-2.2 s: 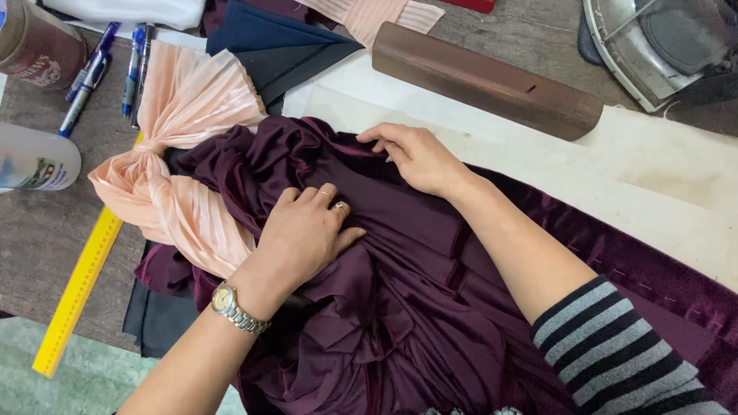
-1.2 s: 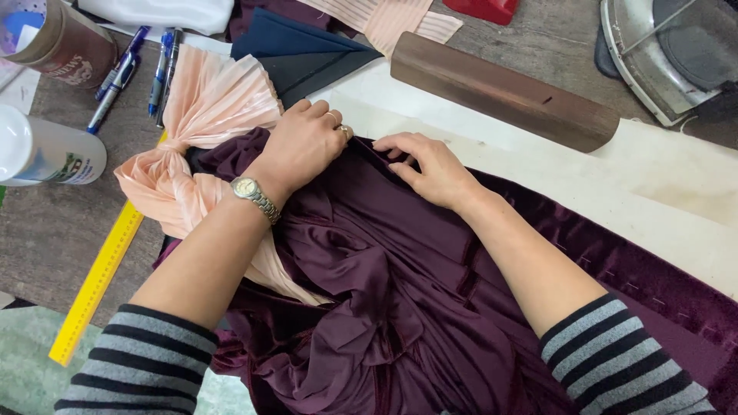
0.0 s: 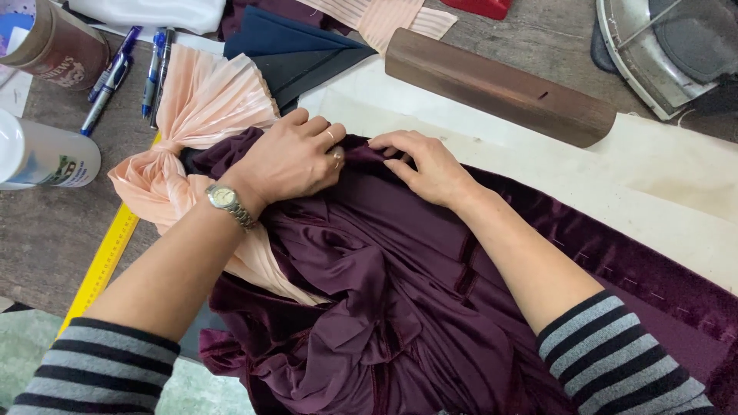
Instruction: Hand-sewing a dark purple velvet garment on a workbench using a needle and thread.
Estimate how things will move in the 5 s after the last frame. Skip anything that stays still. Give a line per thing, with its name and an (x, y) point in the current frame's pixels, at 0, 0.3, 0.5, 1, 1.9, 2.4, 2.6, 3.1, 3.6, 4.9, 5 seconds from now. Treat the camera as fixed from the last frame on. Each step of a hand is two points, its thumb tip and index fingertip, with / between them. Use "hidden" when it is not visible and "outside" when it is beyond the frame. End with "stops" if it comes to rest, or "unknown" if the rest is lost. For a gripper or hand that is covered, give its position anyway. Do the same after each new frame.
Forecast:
left hand: (344, 158)/(325, 158) (346, 133)/(334, 127) (346, 142)/(334, 124) (362, 162)/(360, 164) (378, 188)/(369, 155) (370, 175)/(366, 157) (372, 159)/(370, 152) (403, 206)/(400, 158) (422, 266)/(404, 240) (438, 241)/(427, 181) (432, 227)/(414, 167)
right hand: (389, 159)/(369, 145) (390, 160)/(370, 145) (391, 160)/(371, 147) (401, 151)/(379, 137) (440, 180)/(433, 170) (456, 170)/(449, 163) (465, 164)/(459, 157) (466, 172)/(458, 173) (469, 177)/(460, 175) (462, 176)/(460, 176) (462, 177)/(461, 176)

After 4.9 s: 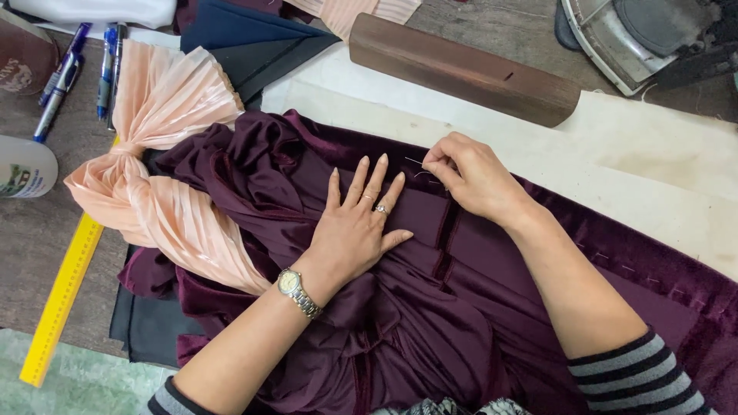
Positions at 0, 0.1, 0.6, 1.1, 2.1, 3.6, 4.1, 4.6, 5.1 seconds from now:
sewing needle with white thread: (414, 161) (415, 160) (414, 162) (414, 174) (411, 178) stops
left hand: (412, 232)/(398, 173) (405, 219)/(384, 159) (395, 201)/(358, 146) (410, 222)/(399, 171) (403, 215)/(390, 180) (404, 216)/(395, 181) (402, 215)/(384, 178) stops
right hand: (432, 165)/(430, 165) (431, 166)/(430, 165) (430, 170)/(430, 171) (430, 177)/(426, 179) (429, 182)/(427, 184) (417, 180)/(418, 180) (418, 181)/(420, 179) (413, 181)/(416, 179) (419, 182)/(420, 181)

